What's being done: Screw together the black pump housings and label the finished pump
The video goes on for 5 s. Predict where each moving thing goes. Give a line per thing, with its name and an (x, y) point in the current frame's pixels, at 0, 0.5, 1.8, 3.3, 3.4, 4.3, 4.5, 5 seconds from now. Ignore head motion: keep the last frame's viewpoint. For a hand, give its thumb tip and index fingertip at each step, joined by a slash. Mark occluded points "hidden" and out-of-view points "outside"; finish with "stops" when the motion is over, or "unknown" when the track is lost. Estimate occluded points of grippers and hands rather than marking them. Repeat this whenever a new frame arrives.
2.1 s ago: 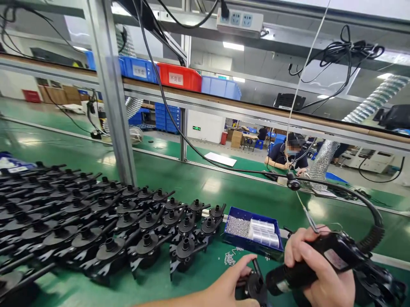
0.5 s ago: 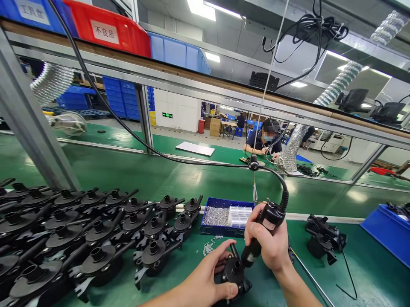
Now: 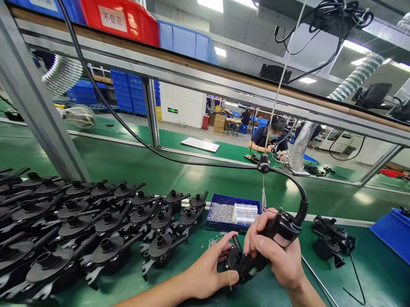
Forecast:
black electric screwdriver: (270, 244) (268, 242) (262, 230) (256, 242) (257, 246) (279, 224) (256, 222) (247, 212)
black pump housing: (236, 263) (236, 265) (243, 278) (239, 278) (237, 278) (240, 276) (233, 265) (230, 261)
left hand: (239, 281)/(237, 233) (240, 282)/(237, 236) outside/(245, 258) (248, 303)/(247, 247) (248, 303)/(247, 250) outside/(236, 239) (238, 269)/(225, 237) (233, 269)/(219, 234)
right hand: (256, 236)/(259, 232) (253, 236)/(259, 234) (242, 224)/(250, 223) (243, 244)/(247, 238) (238, 253)/(247, 250) (264, 208)/(269, 211) (240, 210)/(246, 210) (241, 207)/(248, 198)

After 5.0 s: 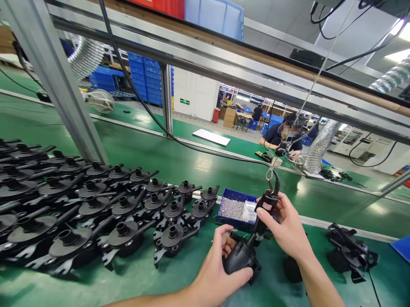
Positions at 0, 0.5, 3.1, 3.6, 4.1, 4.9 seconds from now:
black electric screwdriver: (264, 213) (261, 216) hidden hidden (253, 212) (253, 219)
black pump housing: (242, 261) (242, 266) hidden hidden hidden (334, 286)
left hand: (245, 270)/(231, 232) (231, 274)/(238, 272) (176, 244)/(184, 219) unknown

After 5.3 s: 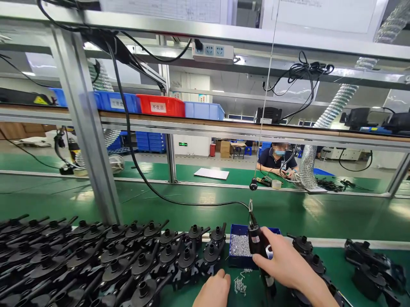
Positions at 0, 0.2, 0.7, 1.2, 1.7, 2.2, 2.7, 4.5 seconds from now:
black electric screwdriver: (260, 254) (261, 255) (261, 260) (272, 256) (278, 265) (274, 263) (275, 266) (272, 269)
left hand: (217, 291)/(227, 291) (219, 293)/(228, 287) (222, 299)/(229, 285) outside outside outside outside unknown
right hand: (257, 254)/(255, 232) (252, 243)/(253, 230) (240, 249)/(243, 242) (256, 239)/(261, 238) (258, 247)/(264, 245) (255, 247)/(260, 245) (255, 248)/(261, 246) (253, 252)/(259, 250)

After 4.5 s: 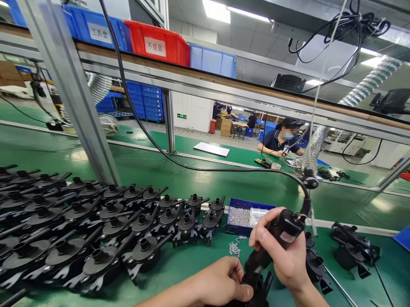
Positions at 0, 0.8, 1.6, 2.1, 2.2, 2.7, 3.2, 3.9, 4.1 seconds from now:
black electric screwdriver: (274, 241) (255, 211) (255, 211) (255, 211) (255, 211) (255, 211) (255, 211) (271, 238) (267, 245)
right hand: (261, 226)/(266, 224) (241, 252)/(235, 253) (243, 251)/(234, 257) (242, 285)/(237, 287) (241, 288)/(234, 286) (243, 283)/(238, 285) (240, 251)/(241, 253) (253, 229)/(263, 218) (248, 235)/(257, 224)

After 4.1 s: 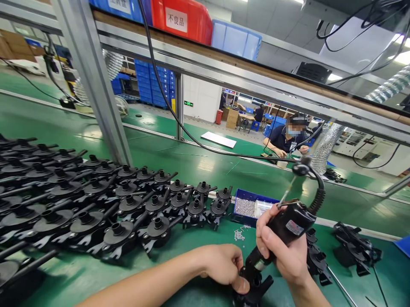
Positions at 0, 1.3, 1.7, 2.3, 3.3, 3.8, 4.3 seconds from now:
black electric screwdriver: (281, 236) (278, 245) (279, 247) (279, 244) (296, 238) (304, 237) (304, 239)
black pump housing: (250, 290) (252, 293) (253, 293) (255, 292) (263, 287) (263, 287) hidden
right hand: (264, 226)/(271, 216) (305, 245)/(272, 218) (260, 239)/(266, 227) (263, 235)/(268, 223) (275, 230)/(277, 221) (281, 230)/(287, 220) (282, 229)/(288, 220)

